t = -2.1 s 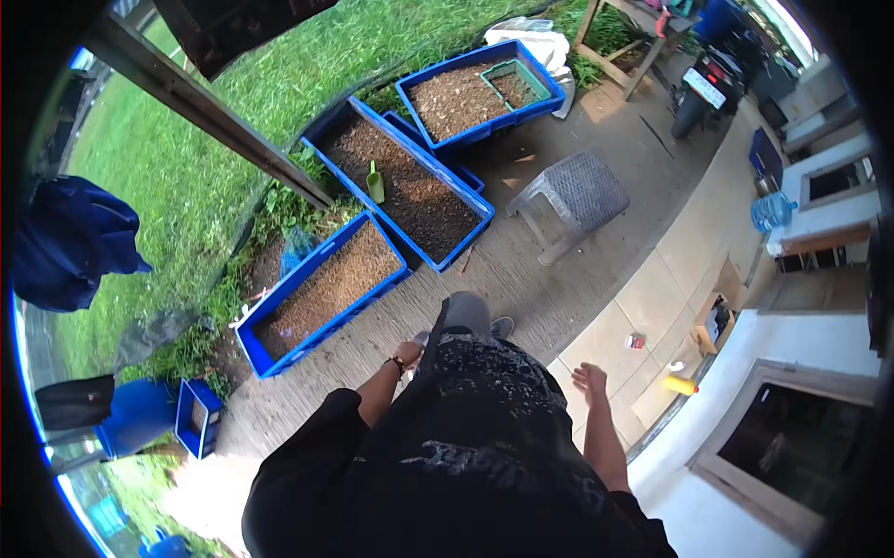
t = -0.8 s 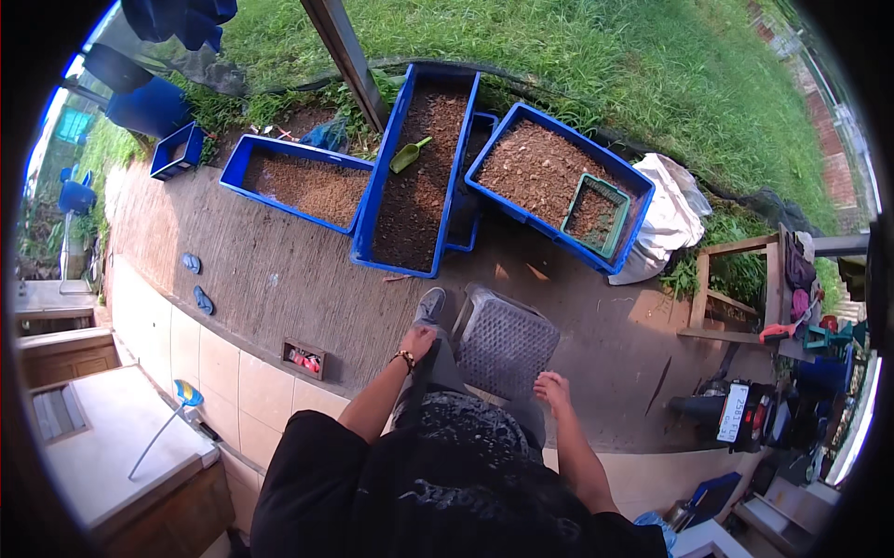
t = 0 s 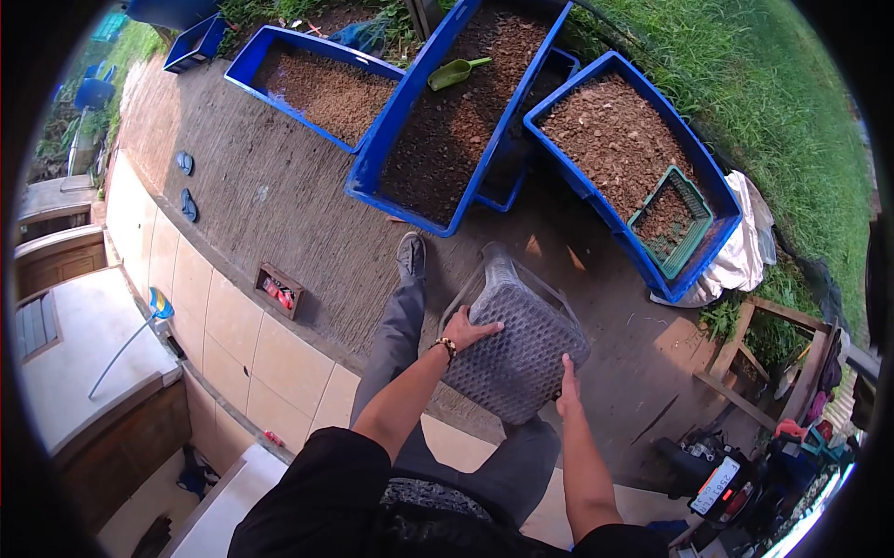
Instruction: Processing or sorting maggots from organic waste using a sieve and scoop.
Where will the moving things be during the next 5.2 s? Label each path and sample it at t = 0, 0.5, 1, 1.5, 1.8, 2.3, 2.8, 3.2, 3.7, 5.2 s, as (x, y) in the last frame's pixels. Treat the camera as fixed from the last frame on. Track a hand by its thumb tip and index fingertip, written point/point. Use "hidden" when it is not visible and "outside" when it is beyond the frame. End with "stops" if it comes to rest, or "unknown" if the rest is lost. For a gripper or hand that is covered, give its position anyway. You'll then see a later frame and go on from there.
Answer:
gray plastic stool: (514, 342) (500, 322) (482, 315) (484, 311) (493, 305) (489, 298) (466, 299) (450, 273) hidden (471, 276)
left hand: (499, 328)/(469, 309) (477, 315)/(448, 301) (464, 312)/(438, 306) (408, 290)/(400, 277) (373, 328)/(367, 323) (357, 360)/(378, 358) (333, 305)/(334, 303) (346, 255)/(318, 252) (362, 272)/(323, 263) (327, 223)/(323, 222)
right hand: (566, 356)/(561, 365) (552, 323)/(565, 334) (523, 303)/(564, 287) (499, 307)/(532, 286) (488, 303)/(521, 280) (478, 308)/(479, 281) (485, 321)/(484, 304) (462, 296)/(477, 294) (485, 181)/(481, 168) (478, 88)/(478, 78)

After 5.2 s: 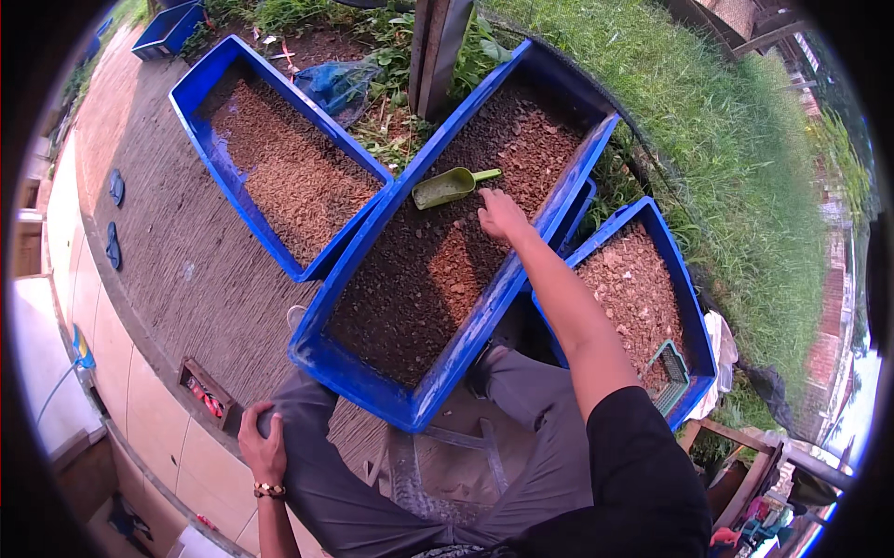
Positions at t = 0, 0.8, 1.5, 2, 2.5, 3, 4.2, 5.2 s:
green plastic scoop: (447, 187) (452, 189) (473, 176) (539, 169) (550, 181) (532, 197) (480, 183) (534, 159)
right hand: (483, 214)/(485, 196) (484, 202)/(479, 176) (501, 200)/(502, 192) (516, 193)/(529, 196) (522, 205)/(536, 207) (498, 215)/(519, 221) (489, 217)/(501, 209) (521, 183)/(533, 193)

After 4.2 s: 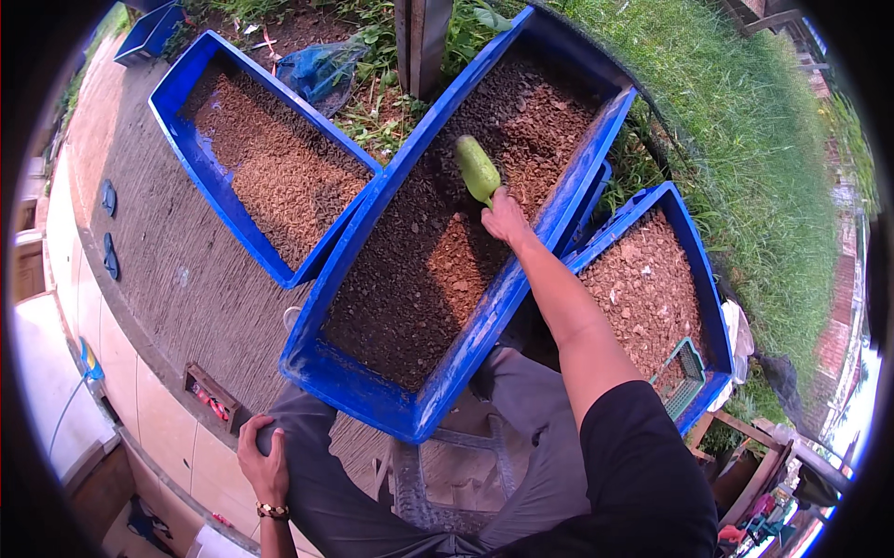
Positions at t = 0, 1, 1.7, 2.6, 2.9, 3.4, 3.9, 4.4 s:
green plastic scoop: (478, 170) (540, 141) (561, 118) (403, 275) (518, 169) (482, 200) (422, 257) (494, 163)
right hand: (490, 206)/(503, 196) (524, 168)/(538, 178) (548, 142)/(570, 148) (444, 281)/(436, 264) (506, 201)/(538, 190) (478, 232)/(503, 209) (446, 286)/(442, 246) (498, 195)/(521, 167)

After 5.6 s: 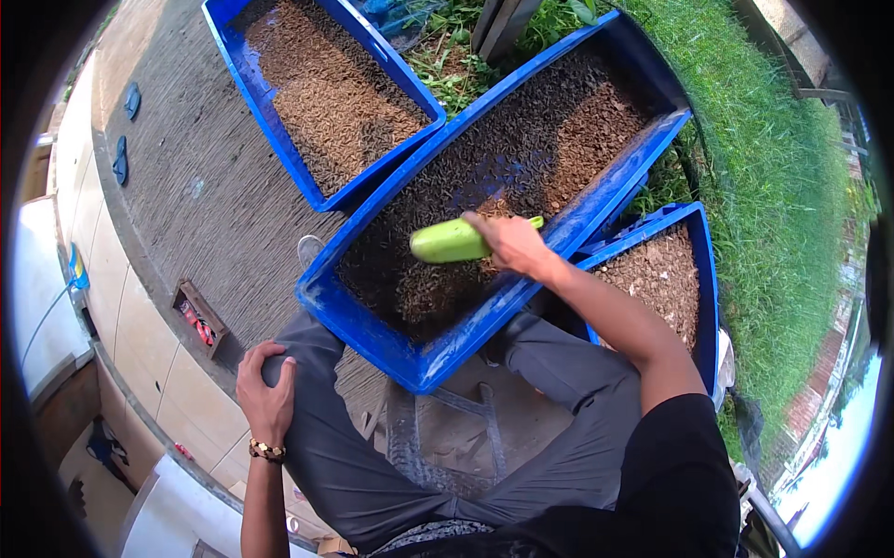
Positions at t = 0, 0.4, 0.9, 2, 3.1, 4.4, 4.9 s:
green plastic scoop: (453, 241) (610, 133) (615, 141) (618, 145) (510, 234) (521, 229) (403, 299)
right hand: (497, 247)/(470, 213) (622, 148)/(627, 143) (621, 153)/(622, 155) (632, 144)/(634, 151) (530, 249)/(535, 242) (525, 244)/(538, 230) (435, 306)/(440, 294)

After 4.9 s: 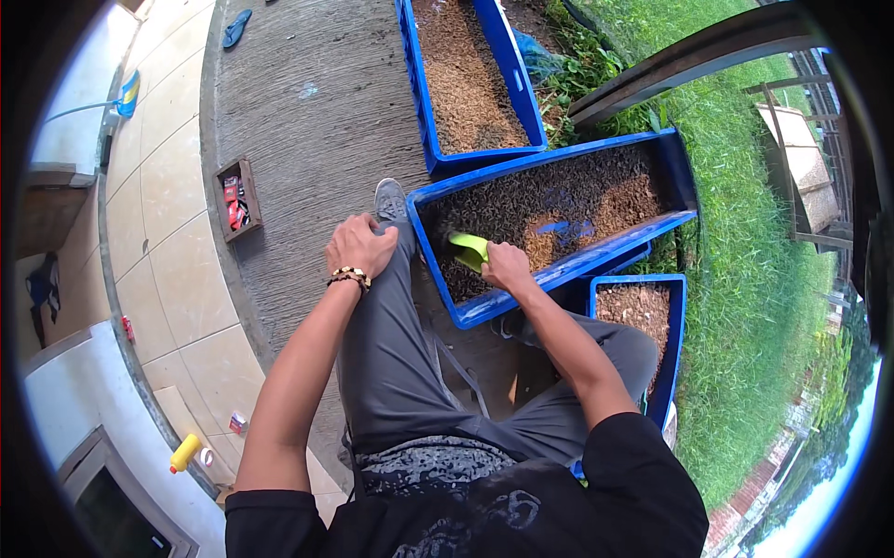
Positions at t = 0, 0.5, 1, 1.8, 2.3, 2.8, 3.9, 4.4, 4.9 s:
green plastic scoop: (469, 250) (534, 262) (531, 261) (560, 251) (505, 277) (550, 239) (537, 233) (512, 226) (508, 232)
right hand: (494, 263)/(499, 257) (532, 281)/(539, 274) (541, 273)/(548, 265) (559, 258)/(567, 256) (515, 283)/(519, 288) (560, 246)/(560, 256) (541, 238)/(545, 248) (527, 236)/(528, 240) (531, 247)/(531, 249)

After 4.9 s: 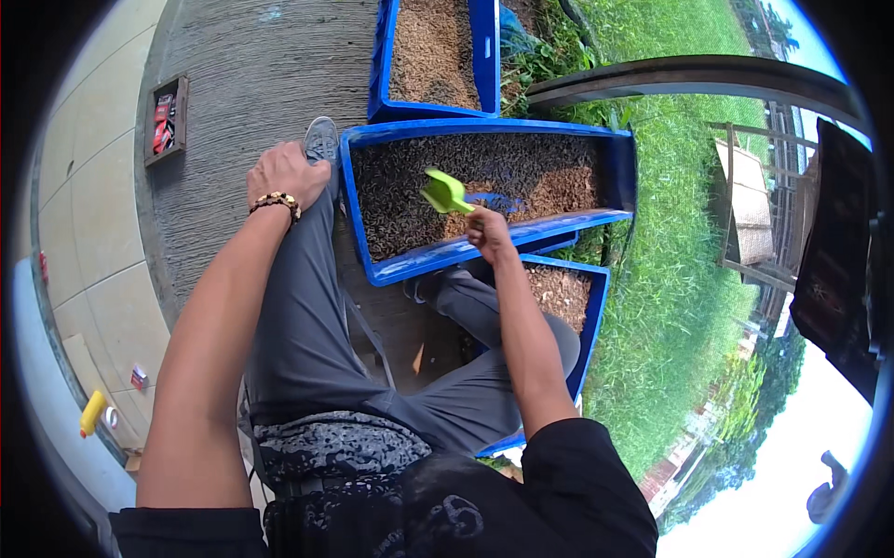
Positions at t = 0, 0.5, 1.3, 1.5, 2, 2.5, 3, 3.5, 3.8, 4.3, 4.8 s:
green plastic scoop: (446, 193) (439, 174) (460, 161) (416, 166) (487, 186) (445, 177) (446, 207) (429, 229) (419, 234) (404, 234) (405, 233)
right hand: (467, 213)/(467, 214) (436, 183)/(436, 190) (451, 181)/(450, 175) (415, 196)/(414, 185) (485, 199)/(487, 200) (444, 192)/(442, 189) (466, 218)/(467, 219) (434, 243)/(430, 239) (452, 246)/(447, 244) (418, 247)/(414, 243) (414, 246)/(413, 245)

